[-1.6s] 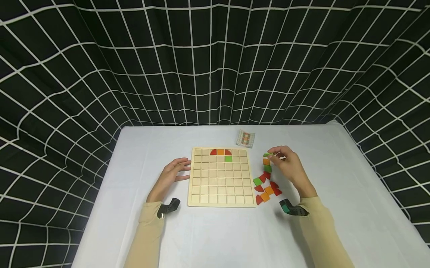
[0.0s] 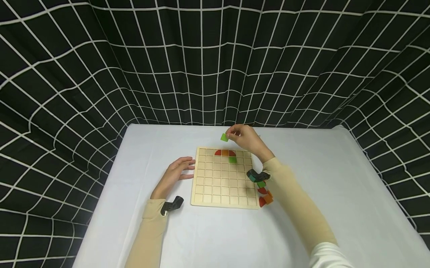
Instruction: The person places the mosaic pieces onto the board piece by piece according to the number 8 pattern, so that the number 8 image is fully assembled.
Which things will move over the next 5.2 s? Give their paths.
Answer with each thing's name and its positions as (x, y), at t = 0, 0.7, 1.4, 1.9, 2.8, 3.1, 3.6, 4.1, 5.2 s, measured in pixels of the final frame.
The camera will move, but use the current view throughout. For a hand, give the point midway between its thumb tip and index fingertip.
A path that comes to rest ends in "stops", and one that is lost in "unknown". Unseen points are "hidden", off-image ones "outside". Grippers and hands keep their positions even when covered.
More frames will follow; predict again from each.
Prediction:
green square tile: (224, 138) (220, 149) (218, 157) stops
right hand: (231, 136) (225, 147) (222, 153) (222, 156) (220, 157) (227, 153) (256, 148) (272, 152) (275, 168)

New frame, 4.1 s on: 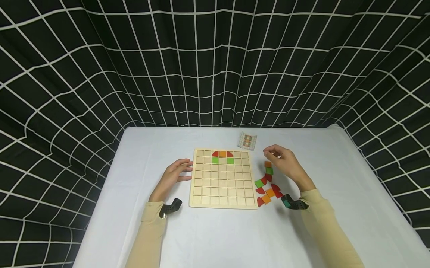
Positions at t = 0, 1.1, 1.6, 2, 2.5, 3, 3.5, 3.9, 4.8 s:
red quarter-circle tile: (269, 177) (269, 177) (269, 177) (268, 177) (268, 176) (270, 175) (271, 167) (253, 161) (237, 160)
right hand: (268, 152) (272, 168) (270, 178) (270, 179) (271, 180) (272, 180) (272, 169) (258, 161) (244, 161)

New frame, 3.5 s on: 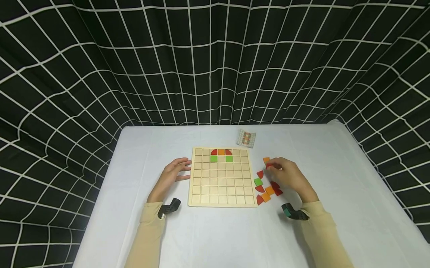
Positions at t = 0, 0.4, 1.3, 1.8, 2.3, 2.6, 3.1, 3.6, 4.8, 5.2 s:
red quarter-circle tile: (270, 165) (252, 159) (236, 158) (232, 163) (230, 165) stops
right hand: (271, 167) (257, 159) (243, 159) (240, 162) (238, 165) (237, 165) (236, 168) (233, 167) stops

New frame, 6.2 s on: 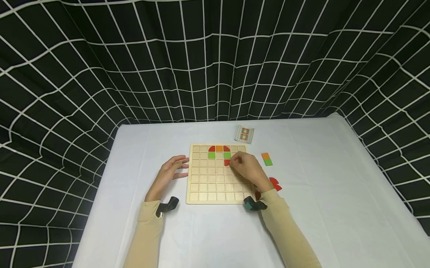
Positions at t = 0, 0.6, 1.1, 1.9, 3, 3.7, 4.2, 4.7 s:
orange square tile: (265, 156) (265, 156) (265, 156) (265, 156) (265, 157) (259, 152) (240, 147) (226, 153)
right hand: (235, 162) (254, 150) (268, 149) (265, 172) (270, 157) (267, 152) (249, 146) (232, 151)

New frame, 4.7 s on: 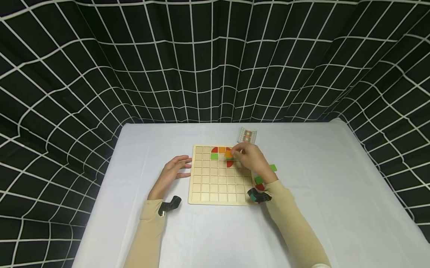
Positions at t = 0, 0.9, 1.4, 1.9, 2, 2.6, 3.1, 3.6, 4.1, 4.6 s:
orange square tile: (229, 154) (222, 163) stops
red quarter-circle tile: (261, 172) (261, 172) (261, 172) (261, 172) (261, 172) (261, 172) (261, 172) (262, 173) (262, 172) (252, 162)
right hand: (235, 153) (228, 161) (227, 161) (229, 155) (232, 153) (254, 157) (265, 172) (264, 175) (266, 174) (256, 163)

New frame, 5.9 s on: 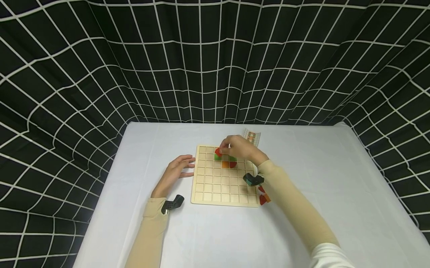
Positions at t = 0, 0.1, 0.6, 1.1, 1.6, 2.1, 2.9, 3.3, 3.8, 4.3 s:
red quarter-circle tile: (218, 153) (218, 155) (218, 163) stops
right hand: (224, 152) (224, 153) (224, 160) (225, 163) (225, 159) (238, 147) (268, 154) (275, 166) (282, 181) (282, 188)

